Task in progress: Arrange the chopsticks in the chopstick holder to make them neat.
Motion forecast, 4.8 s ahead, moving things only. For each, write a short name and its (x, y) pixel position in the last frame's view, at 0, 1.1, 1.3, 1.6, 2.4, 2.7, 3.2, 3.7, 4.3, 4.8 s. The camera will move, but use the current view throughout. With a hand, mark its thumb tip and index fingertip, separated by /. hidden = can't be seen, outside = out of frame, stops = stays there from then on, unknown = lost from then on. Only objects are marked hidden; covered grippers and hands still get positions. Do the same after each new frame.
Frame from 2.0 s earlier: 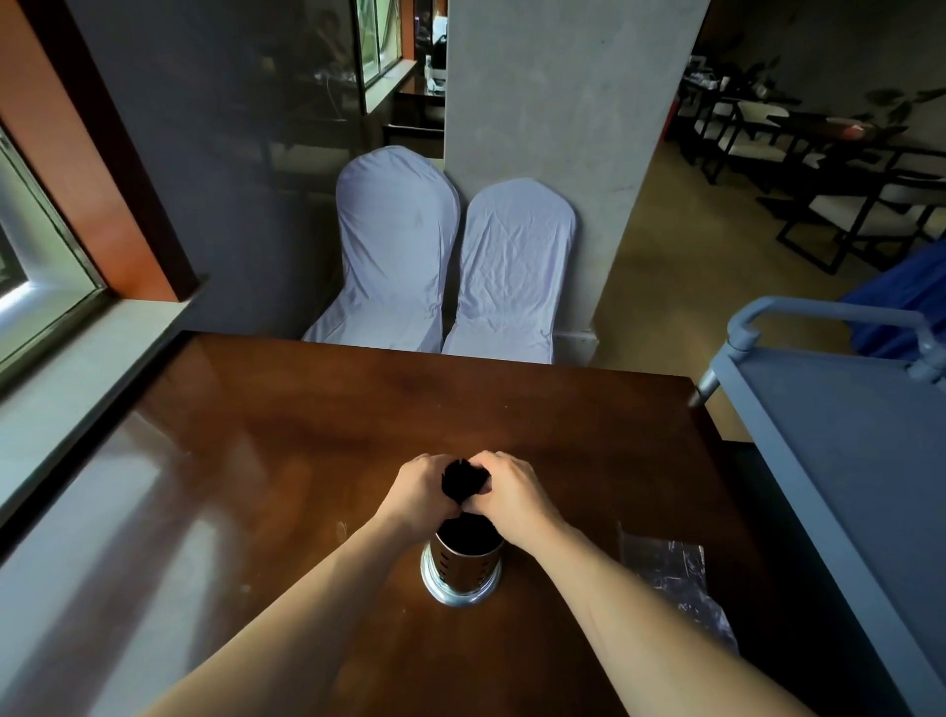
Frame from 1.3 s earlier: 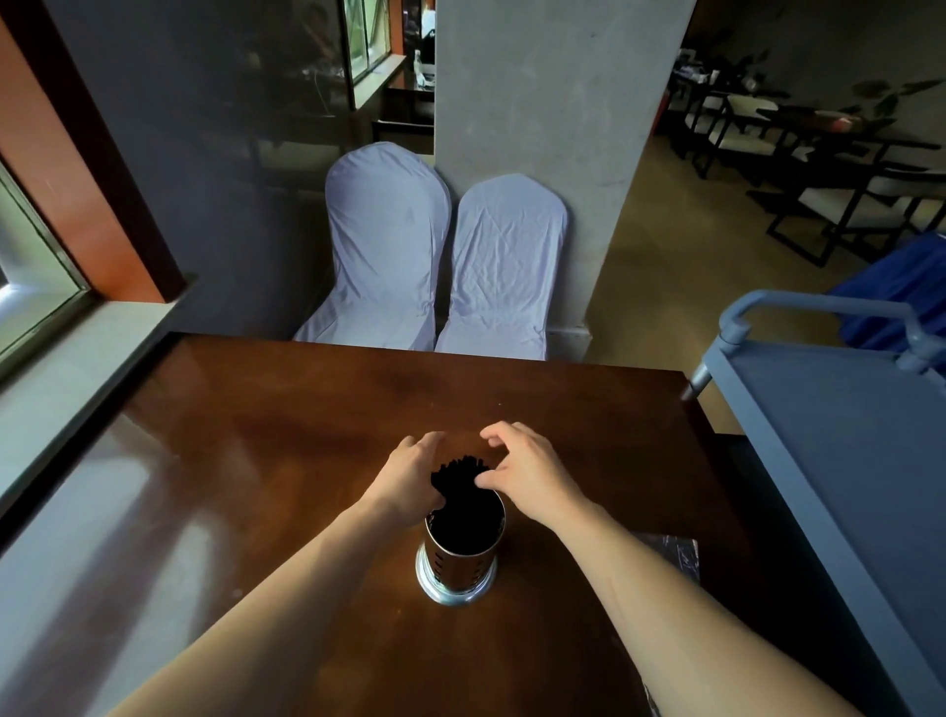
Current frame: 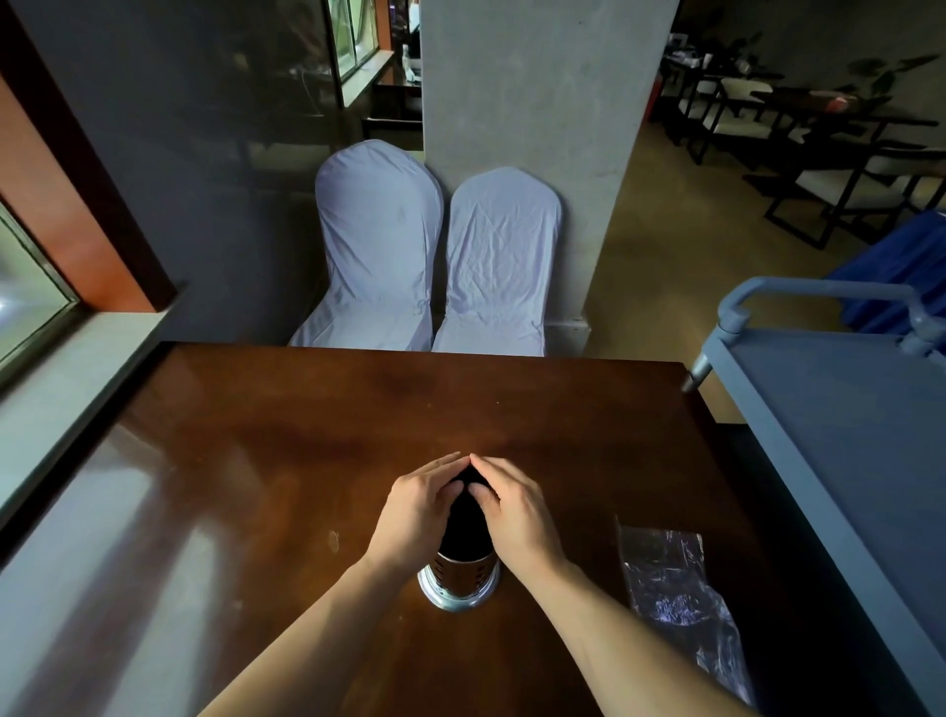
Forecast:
bundle of black chopsticks: (466, 495) (465, 500) (463, 499) (461, 499) (468, 507) (492, 561) (463, 600) (463, 600) (463, 600) (461, 522)
small bunch of black chopsticks: hidden hidden hidden hidden (501, 489) (498, 472) (433, 429) (495, 463) (504, 499) (502, 502)
left hand: (452, 479)/(468, 451) (453, 467)/(456, 474) (445, 461)/(442, 448) (452, 534)/(434, 480) (446, 485)/(454, 444) (539, 477)/(522, 488) (403, 399)/(426, 406) (455, 456)/(492, 458) (399, 496)/(406, 495) (454, 515)/(428, 472)
right hand: (481, 485)/(476, 457) (479, 477)/(474, 472) (488, 482)/(496, 447) (482, 496)/(489, 459) (512, 462)/(505, 468) (499, 439)/(493, 438) (519, 529)/(519, 493) (544, 439)/(531, 448) (504, 486)/(509, 506) (497, 500)/(502, 510)

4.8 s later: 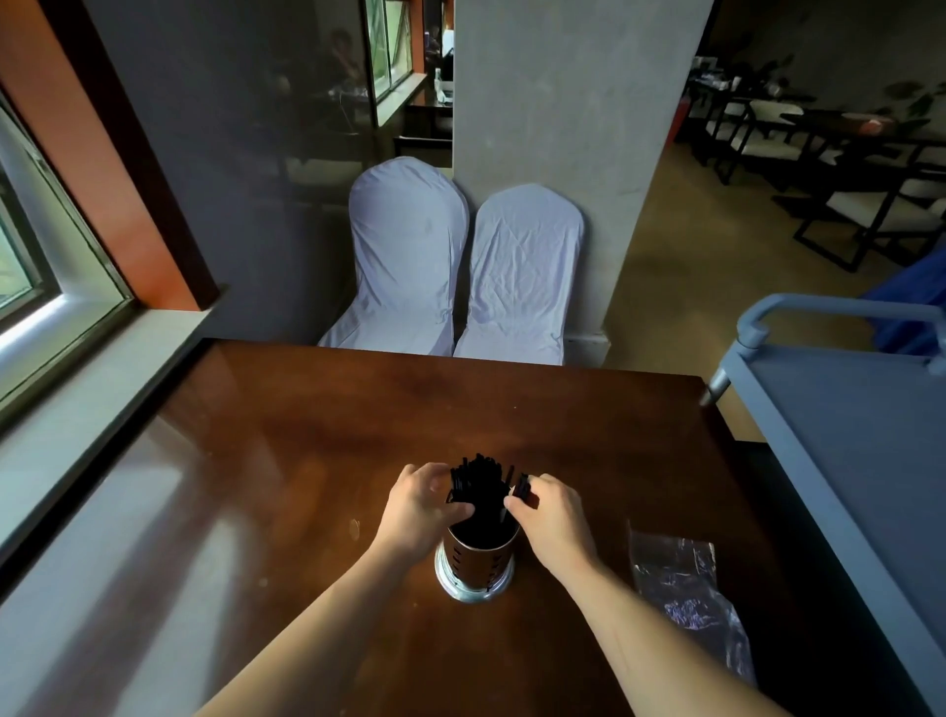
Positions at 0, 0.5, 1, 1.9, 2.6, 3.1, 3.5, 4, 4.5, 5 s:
bundle of black chopsticks: (479, 491) (495, 487) (498, 488) (480, 493) (480, 493) (480, 493) (480, 493) (490, 479) (492, 483) (479, 493)
small bunch of black chopsticks: hidden hidden hidden (455, 451) (507, 457) (519, 470) (498, 499) (481, 510) hidden hidden
left hand: (470, 504)/(447, 463) (475, 487)/(463, 474) (488, 483)/(484, 477) (463, 407)/(453, 416) (432, 432)/(432, 457) (418, 476)/(426, 481) (401, 487)/(408, 497) (465, 485)/(466, 443) (483, 470)/(485, 477) (479, 451)/(476, 457)
right hand: (511, 493)/(516, 503) (500, 510)/(526, 468) (531, 511)/(550, 482) (506, 506)/(505, 534) (519, 414)/(505, 431) (521, 446)/(518, 457) (480, 504)/(488, 515) (466, 525)/(478, 509) (476, 521)/(487, 492) (538, 482)/(542, 488)

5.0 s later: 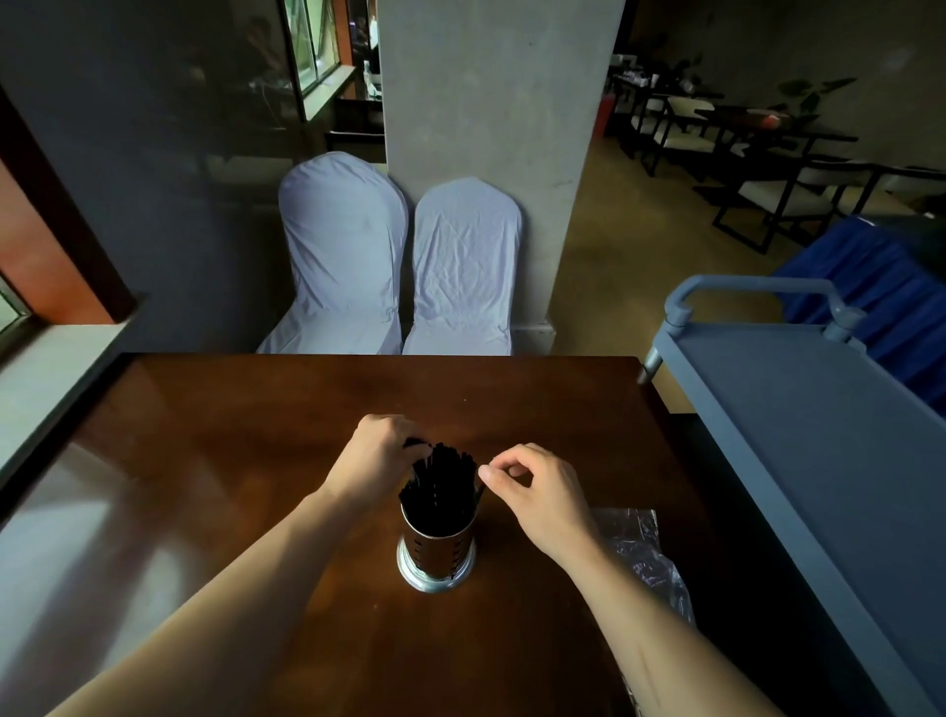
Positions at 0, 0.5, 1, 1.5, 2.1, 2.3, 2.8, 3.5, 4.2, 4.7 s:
small bunch of black chopsticks: (420, 466) (410, 433) (422, 423) (442, 438) (504, 434) (471, 440) (439, 467) hidden hidden hidden
left hand: (427, 444)/(424, 450) (402, 385)/(406, 382) (391, 368)/(391, 359) (349, 425)/(353, 417) (348, 488)/(365, 487) (344, 500)/(364, 501) (332, 500)/(352, 504) (401, 464)/(404, 436) (453, 495)/(454, 430) (428, 472)/(443, 472)
right hand: (485, 469)/(490, 474) (459, 471)/(457, 492) (431, 490)/(395, 505) (474, 402)/(456, 391) (501, 372)/(493, 423) (448, 403)/(450, 453) (412, 468)/(417, 501) (439, 462)/(434, 451) (465, 489)/(458, 436) (467, 478)/(458, 465)

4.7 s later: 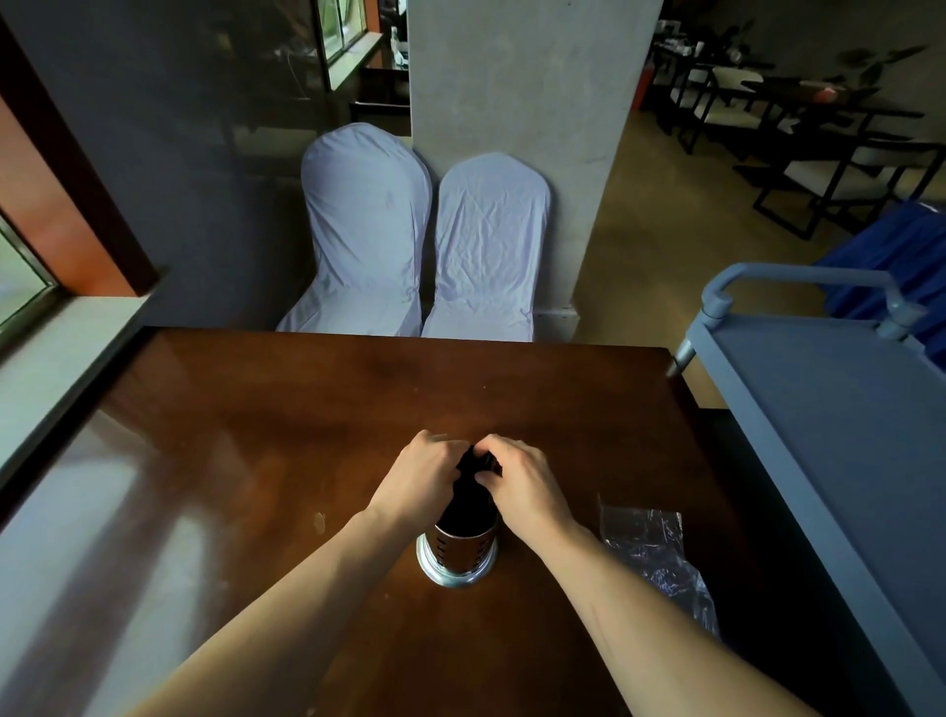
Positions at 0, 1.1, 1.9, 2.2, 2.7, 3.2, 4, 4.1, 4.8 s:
left hand: (444, 466)/(460, 467) (458, 483)/(461, 443) (432, 479)/(431, 406) (427, 476)/(420, 428) (412, 461)/(423, 427) (422, 442)/(434, 440) (465, 549)/(460, 491) (468, 532)/(466, 502) (453, 458)/(451, 435)
right hand: (486, 473)/(476, 460) (471, 487)/(469, 448) (469, 513)/(476, 494) (488, 476)/(489, 483) (489, 480)/(498, 451) (487, 468)/(482, 467) (493, 488)/(507, 434) (488, 490)/(502, 437) (476, 487)/(490, 431)

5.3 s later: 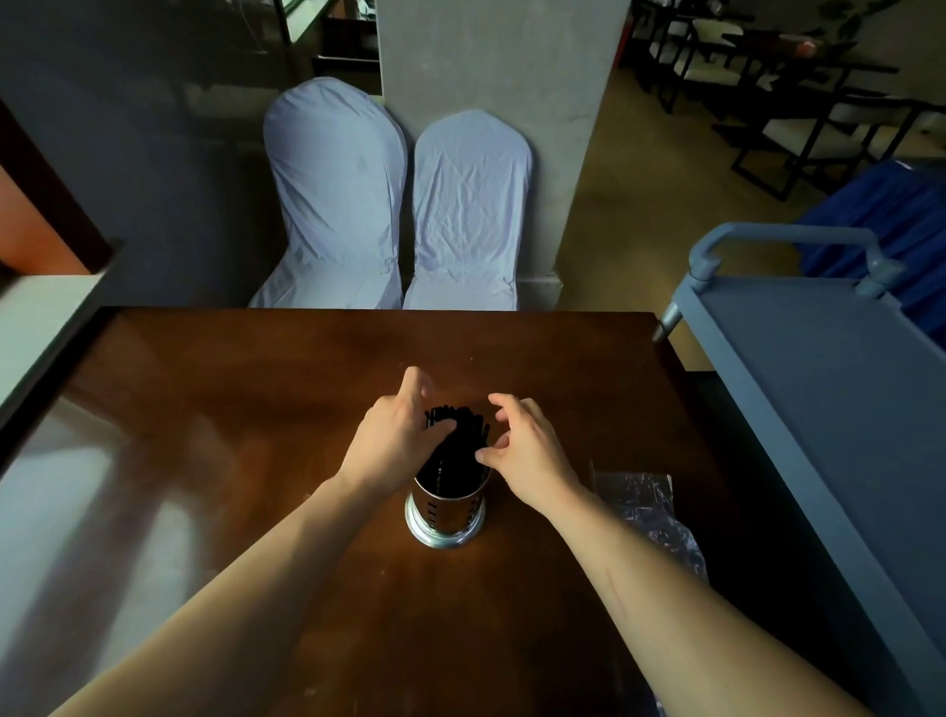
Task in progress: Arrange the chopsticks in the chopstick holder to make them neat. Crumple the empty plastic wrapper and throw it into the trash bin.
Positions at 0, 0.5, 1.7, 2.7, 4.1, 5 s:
clear plastic wrapper: (653, 528) (653, 528) (648, 557) (753, 509) (835, 648) outside
left hand: (451, 421)/(430, 395) (591, 472)/(590, 456) (690, 636)/(683, 594) (749, 654)/(746, 617) outside outside
right hand: (479, 452)/(490, 394) (565, 496)/(587, 445) (731, 603)/(714, 614) outside outside outside

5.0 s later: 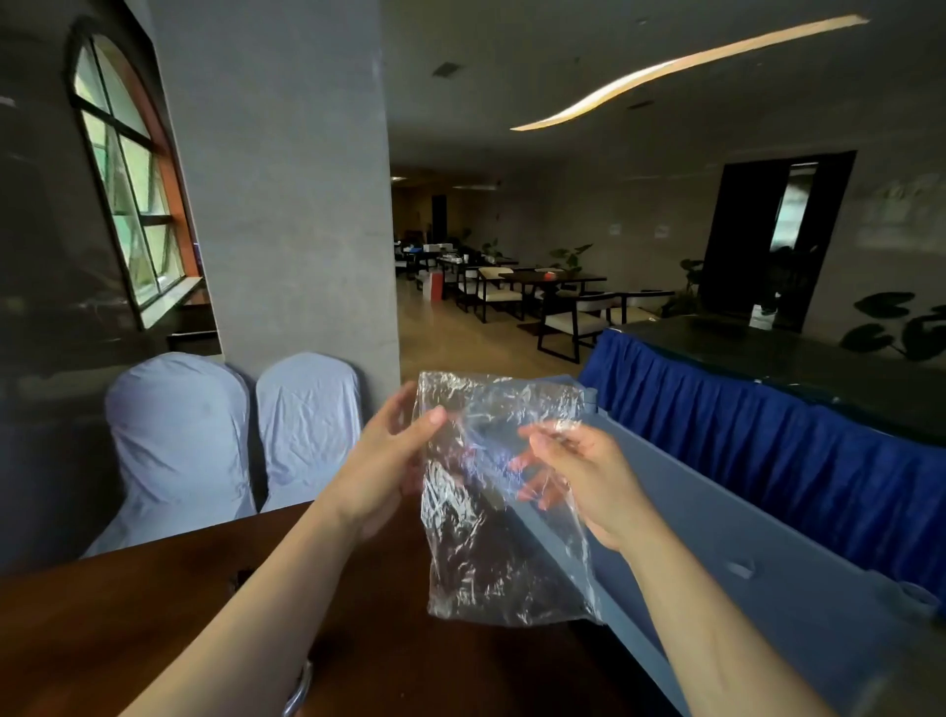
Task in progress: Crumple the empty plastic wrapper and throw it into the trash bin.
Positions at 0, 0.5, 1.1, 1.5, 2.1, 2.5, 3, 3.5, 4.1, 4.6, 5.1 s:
clear plastic wrapper: (503, 495) (514, 495) (506, 481) (503, 498) (522, 519) (554, 579) outside outside outside outside outside
left hand: (450, 418)/(435, 388) (456, 438)/(486, 412) (471, 480)/(480, 436) (468, 488)/(463, 387) (482, 531)/(502, 501) (498, 571)/(513, 551) outside/(609, 696) outside outside outside outside
right hand: (531, 439)/(518, 430) (535, 440)/(521, 419) (599, 405)/(556, 388) (573, 459)/(544, 462) (573, 532)/(575, 501) (622, 610)/(611, 580) outside outside outside outside outside

